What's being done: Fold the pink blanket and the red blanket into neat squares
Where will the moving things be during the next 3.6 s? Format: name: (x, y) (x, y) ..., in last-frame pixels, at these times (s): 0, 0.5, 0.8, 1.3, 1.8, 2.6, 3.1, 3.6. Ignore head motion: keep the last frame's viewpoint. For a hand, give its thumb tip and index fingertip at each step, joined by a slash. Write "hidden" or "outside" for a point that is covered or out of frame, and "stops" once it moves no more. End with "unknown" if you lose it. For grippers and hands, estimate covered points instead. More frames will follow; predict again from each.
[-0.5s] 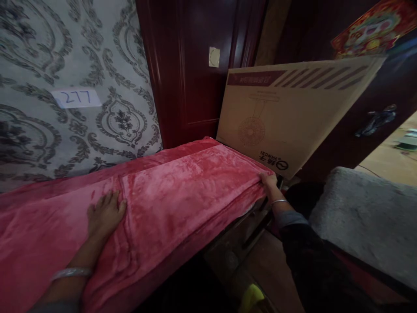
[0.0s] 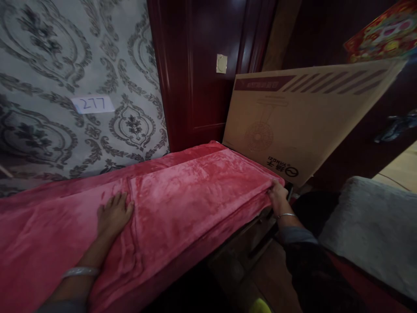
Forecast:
pink fleece blanket: (157, 212) (155, 215) (153, 217) (153, 220) (156, 218) (150, 223) (153, 221) (150, 217)
left hand: (130, 202)/(126, 194) (131, 194)/(145, 190) (130, 195)/(145, 193) (149, 192)/(146, 181) (150, 186)/(149, 180) (152, 201)/(148, 185) (158, 224)/(155, 199) (158, 228)/(155, 202)

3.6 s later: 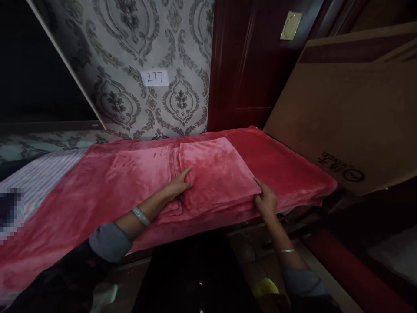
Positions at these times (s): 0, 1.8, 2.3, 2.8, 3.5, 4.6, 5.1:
pink fleece blanket: (186, 178) (214, 172) (200, 177) (192, 178) (189, 176) (185, 173) (185, 173)
left hand: (194, 186)/(192, 167) (230, 140)/(227, 142) unknown
right hand: (257, 193)/(254, 178) (266, 196)/(263, 185) (266, 192)/(269, 182) (224, 206)/(219, 190) (212, 207)/(203, 197) (216, 148)/(218, 141) (215, 151)/(217, 146)

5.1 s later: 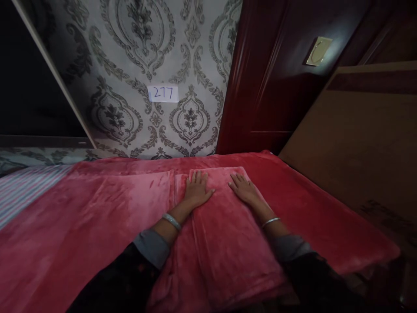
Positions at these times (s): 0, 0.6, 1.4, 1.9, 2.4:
left hand: (214, 189)/(206, 174) (214, 190)/(206, 177) (229, 217)/(221, 192) (229, 238)/(222, 211) (240, 290)/(235, 247)
right hand: (228, 182)/(229, 174) (236, 176)/(237, 170) (233, 212)/(227, 197) (262, 215)/(261, 201) (248, 249)/(242, 227)

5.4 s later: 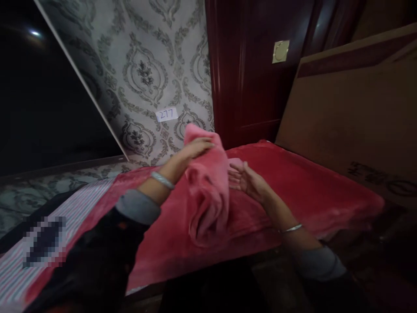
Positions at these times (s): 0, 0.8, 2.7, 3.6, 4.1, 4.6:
pink fleece blanket: hidden (227, 200) (179, 221) (207, 203) (201, 202) (199, 201)
right hand: (239, 163)/(224, 167) (250, 176)/(244, 167) (212, 189)/(211, 190) (255, 201)/(250, 202) (259, 222)/(258, 212) (253, 205)/(250, 199)

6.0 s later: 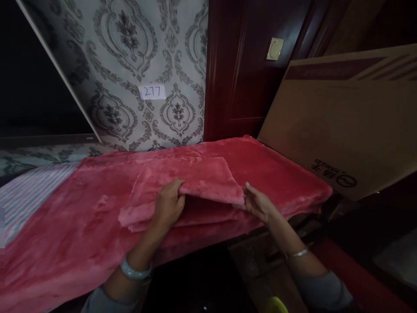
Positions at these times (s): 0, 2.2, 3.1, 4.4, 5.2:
pink fleece blanket: (186, 184) (192, 191) (189, 192) (185, 194) (185, 194)
right hand: (241, 182)/(234, 189) (241, 202)/(241, 192) (240, 203)/(240, 198) (228, 182)/(224, 176) (177, 197)/(173, 184)

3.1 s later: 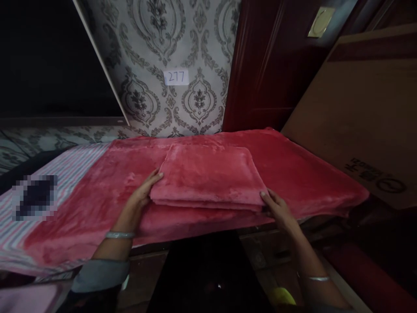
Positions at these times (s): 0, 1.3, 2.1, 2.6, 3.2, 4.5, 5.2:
left hand: (165, 174)/(166, 169) (158, 176)/(156, 167) (190, 166)/(187, 156) (200, 155)/(195, 145) (229, 159)/(228, 151) (201, 164)/(204, 155) (158, 152)/(157, 156)
right hand: (259, 193)/(258, 188) (246, 171)/(242, 166) (195, 181)/(191, 168) (212, 175)/(206, 167) (216, 181)/(214, 170) (188, 190)/(182, 179) (189, 190)/(183, 179)

